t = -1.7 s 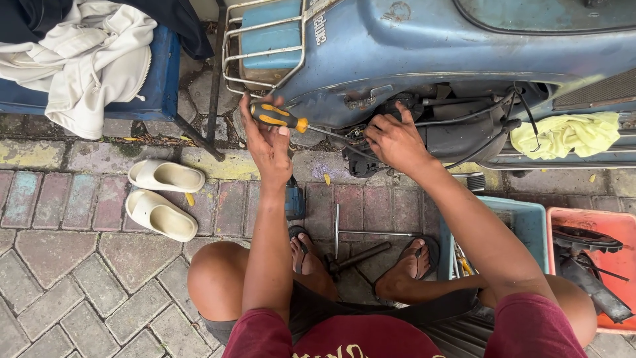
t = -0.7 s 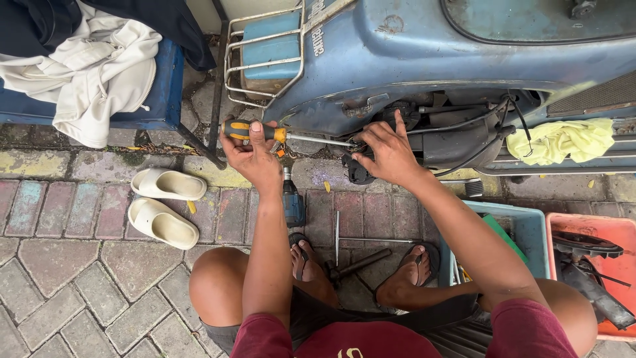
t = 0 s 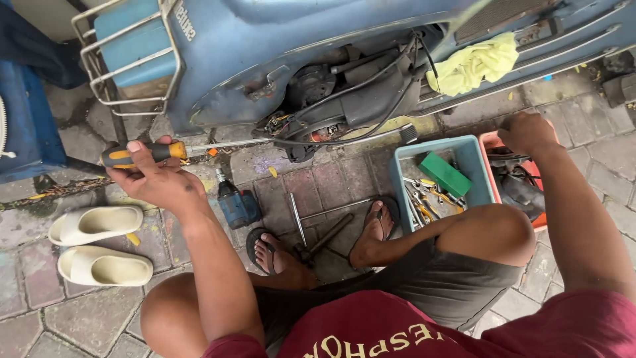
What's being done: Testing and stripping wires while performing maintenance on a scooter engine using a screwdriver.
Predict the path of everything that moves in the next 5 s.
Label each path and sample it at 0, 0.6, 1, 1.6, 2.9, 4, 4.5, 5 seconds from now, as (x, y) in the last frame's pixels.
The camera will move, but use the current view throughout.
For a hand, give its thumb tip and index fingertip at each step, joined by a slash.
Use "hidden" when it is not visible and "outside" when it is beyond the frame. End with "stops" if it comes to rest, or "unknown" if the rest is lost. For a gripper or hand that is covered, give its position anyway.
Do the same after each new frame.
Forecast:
yellow and black screwdriver: (175, 151) (177, 161) (224, 149) (258, 136) (252, 138) (261, 135) (255, 132) (250, 131)
black sleeved wiring cable: (353, 88) (353, 88) (353, 88) (352, 93) (453, 95) (369, 101) stops
left hand: (129, 143)/(132, 154) (136, 145)/(126, 152) (243, 141)/(234, 135) (279, 136)/(265, 119) (269, 140)/(264, 124) (271, 139)/(269, 116) (271, 135)/(267, 124) (265, 132)/(261, 124)
right hand: (509, 132)/(509, 140) (437, 90)/(441, 91) (288, 126)/(286, 111) (290, 116)/(289, 110) (465, 68)/(488, 55) (287, 135)/(280, 108) (286, 126)/(278, 103) (286, 129)/(280, 105)

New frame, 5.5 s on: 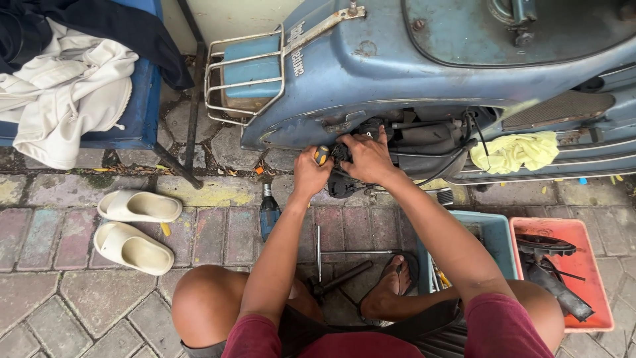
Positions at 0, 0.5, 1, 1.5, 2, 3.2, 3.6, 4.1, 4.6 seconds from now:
yellow and black screwdriver: (321, 156) (323, 154) (319, 159) (312, 164) (315, 166) (330, 169) (323, 165) (318, 161) (321, 165)
left hand: (332, 160)/(324, 158) (329, 160)/(322, 149) (332, 163)/(331, 155) (328, 167)/(325, 155) (325, 175)/(327, 154) (337, 174)/(340, 164) (333, 168)/(334, 164) (332, 164)/(330, 159) (333, 167)/(335, 157)

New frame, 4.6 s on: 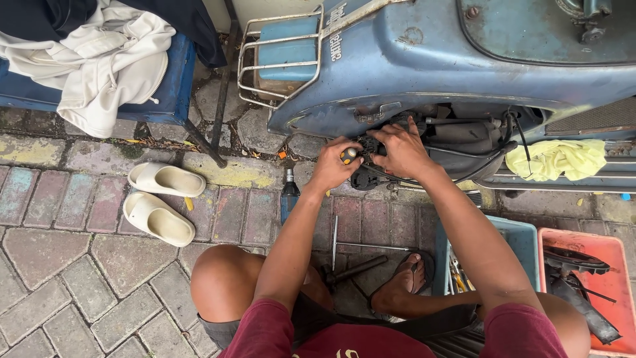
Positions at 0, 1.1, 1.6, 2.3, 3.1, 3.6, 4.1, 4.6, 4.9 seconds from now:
yellow and black screwdriver: (348, 156) (344, 156) (342, 146) (342, 151) (328, 172) (332, 170) (311, 169) (317, 180) (314, 189)
small black ignition module: (369, 146) (367, 150) (367, 148) (364, 148) (364, 146) (366, 144) (495, 136) (578, 280) hidden
left hand: (360, 159)/(363, 149) (352, 156)/(360, 139) (354, 144)/(354, 143) (353, 157)/(358, 139) (346, 163)/(353, 140) (346, 152)/(351, 138) (332, 143)/(330, 137) (321, 138)/(315, 142) (316, 153)/(311, 151)
right hand: (373, 155)/(372, 133) (371, 160)/(372, 136) (371, 159)/(372, 137) (365, 154)/(366, 143) (361, 162)/(366, 138) (364, 151)/(368, 136) (479, 141)/(487, 130) (587, 273)/(588, 274) (619, 273)/outside

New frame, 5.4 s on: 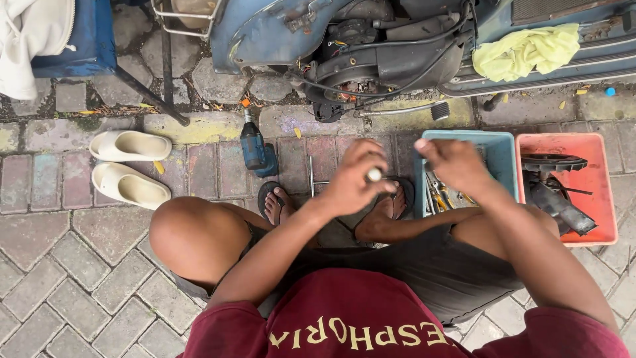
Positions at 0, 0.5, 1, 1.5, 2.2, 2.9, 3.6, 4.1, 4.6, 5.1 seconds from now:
yellow and black screwdriver: (374, 176) (409, 211) (398, 175) (374, 147) (373, 145) (371, 142) (374, 142) (370, 143) (374, 141) (344, 154)
left hand: (394, 184)/(384, 172) (411, 245)/(433, 206) (346, 91)/(347, 68) (372, 118)/(369, 108) (362, 107)/(357, 88) (370, 117)/(373, 114) (374, 114)/(381, 117) (368, 110)/(376, 117) (370, 111)/(377, 116) (336, 123)/(333, 109)
right hand: (424, 141)/(431, 174) (397, 174)/(395, 173) (392, 186)/(392, 180) (370, 156)/(373, 148) (371, 150)/(368, 147) (367, 150)/(370, 146) (368, 150)/(373, 147) (376, 146)/(365, 160) (381, 147)/(367, 154) (344, 160)/(337, 164)

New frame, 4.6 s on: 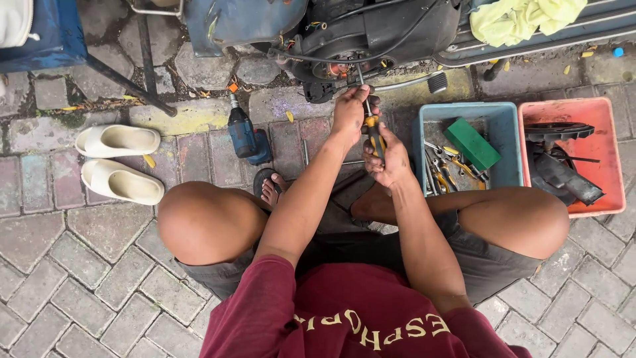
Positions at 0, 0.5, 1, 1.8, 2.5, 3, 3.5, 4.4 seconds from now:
yellow and black screwdriver: (371, 119) (340, 135) (340, 133) (338, 130) (338, 130) (341, 138) (386, 147) hidden
green tool case: (472, 144) (472, 144) (472, 144) (472, 144) (472, 144) (472, 144) (472, 144) (458, 136)
left hand: (364, 87)/(372, 92) (329, 103)/(325, 88) (330, 97)/(326, 81) (331, 92)/(336, 86) (329, 88)/(336, 85) (328, 93)/(336, 114) (329, 123)/(337, 130) (305, 155)/(306, 154)
right hand: (379, 125)/(364, 134) (340, 142)/(333, 146) (340, 137)/(334, 141) (342, 128)/(331, 146) (354, 132)/(335, 148) (348, 134)/(344, 156) (393, 168)/(397, 152) (454, 160)/(484, 133)

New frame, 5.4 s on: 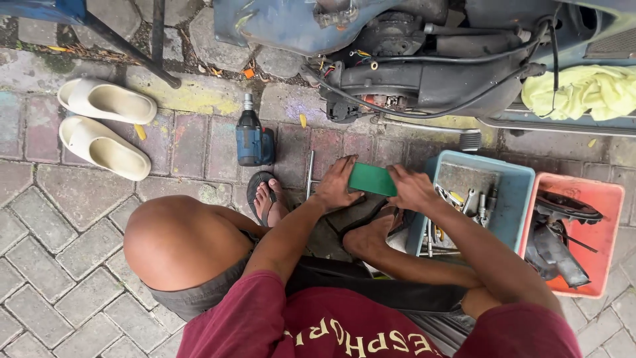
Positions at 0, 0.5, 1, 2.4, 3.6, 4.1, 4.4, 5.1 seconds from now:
green tool case: (373, 179) (350, 166) (349, 162) (355, 159) stops
metal hand impact driver: hidden hidden (344, 164) (339, 163) (305, 166) stops
left hand: (362, 194)/(358, 155) (332, 181)/(336, 152) (334, 172)/(323, 135) (340, 171)/(331, 162) (313, 174)/(302, 167) (312, 176)/(301, 171) (311, 178)/(300, 173) (317, 171)/(309, 167)
right hand: (381, 200)/(388, 165) (360, 184)/(356, 156) (362, 155)/(373, 137) (365, 155)/(364, 159) (324, 164)/(350, 171) (327, 167)/(352, 173) (336, 164)/(358, 173) (360, 166)/(360, 169)

